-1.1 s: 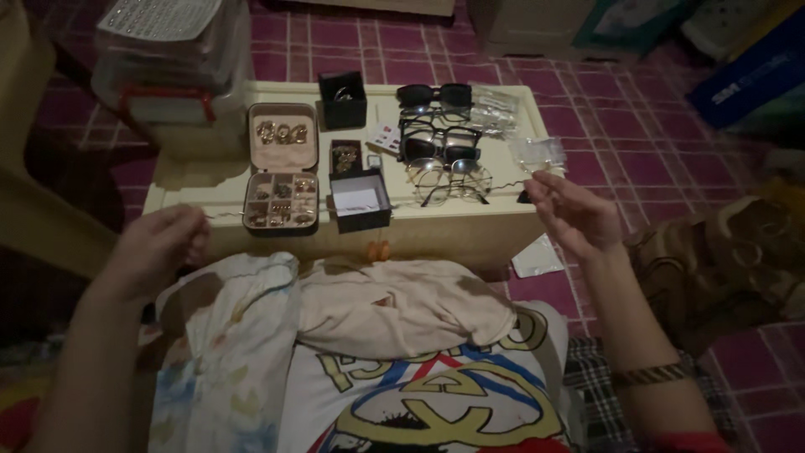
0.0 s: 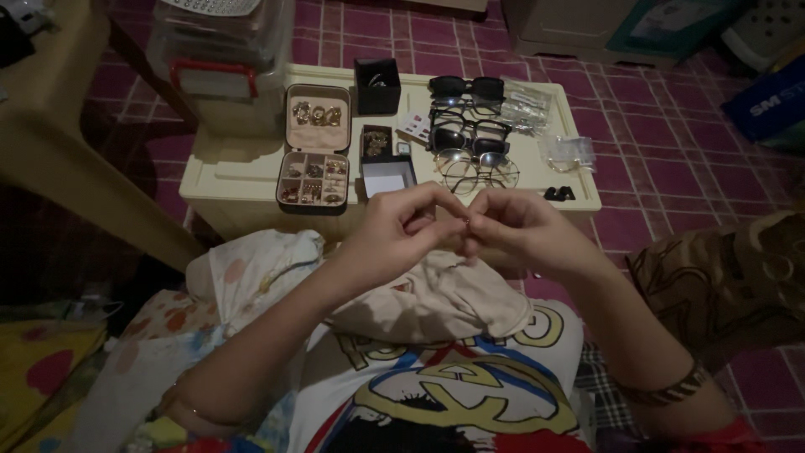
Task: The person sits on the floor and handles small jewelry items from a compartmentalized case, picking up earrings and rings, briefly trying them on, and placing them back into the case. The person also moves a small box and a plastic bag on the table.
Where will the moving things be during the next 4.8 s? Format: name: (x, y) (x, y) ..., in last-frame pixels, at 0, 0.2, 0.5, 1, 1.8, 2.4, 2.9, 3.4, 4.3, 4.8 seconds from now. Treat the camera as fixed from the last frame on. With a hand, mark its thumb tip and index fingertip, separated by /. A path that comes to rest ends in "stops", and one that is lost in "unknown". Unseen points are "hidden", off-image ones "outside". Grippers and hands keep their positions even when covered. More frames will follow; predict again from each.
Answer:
thin chain necklace with dark beads: (460, 234) (456, 235) (451, 263) (426, 255) (401, 222) (422, 206) (421, 221) (418, 256) (451, 266) (433, 226)
left hand: (458, 225)/(462, 216) (450, 223)/(449, 219) (449, 217)/(449, 220) (432, 208)/(434, 222) (392, 197)/(396, 208) (400, 202)/(420, 193) (405, 196)/(409, 200) (380, 180)/(391, 196) (435, 237)/(440, 217) (424, 208)/(428, 208)
right hand: (472, 221)/(466, 232) (474, 216)/(464, 220) (464, 231)/(464, 219) (450, 222)/(442, 205) (410, 210)/(410, 196) (448, 194)/(443, 183) (447, 208)/(436, 204) (449, 222)/(435, 219) (470, 215)/(454, 221) (459, 212)/(450, 205)

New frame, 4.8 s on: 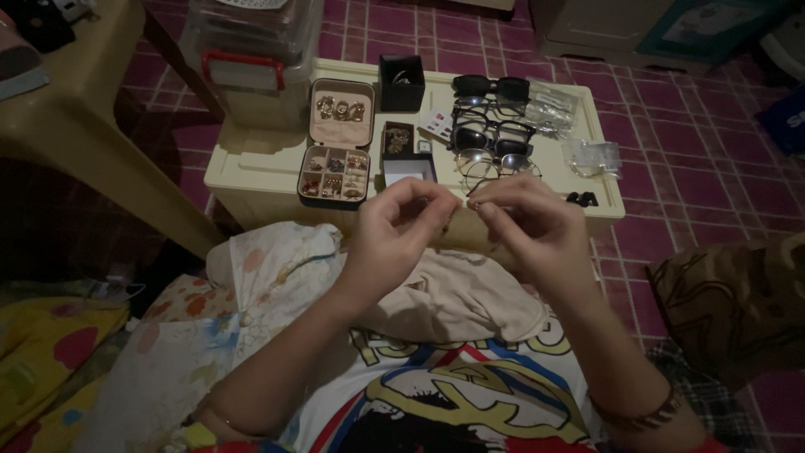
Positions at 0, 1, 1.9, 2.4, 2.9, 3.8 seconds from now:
thin chain necklace with dark beads: (455, 224) (462, 249) (436, 205) (427, 195) (436, 202) (442, 195)
left hand: (447, 205)/(451, 205) (443, 192)/(452, 198) (356, 151)/(373, 153) (340, 154)/(356, 154) (364, 155)/(365, 146) (398, 130)/(447, 124)
right hand: (483, 211)/(474, 203) (479, 215)/(472, 210) (557, 168)/(509, 163) (524, 189)/(480, 186) (515, 191)/(501, 193) (462, 269)/(446, 231)

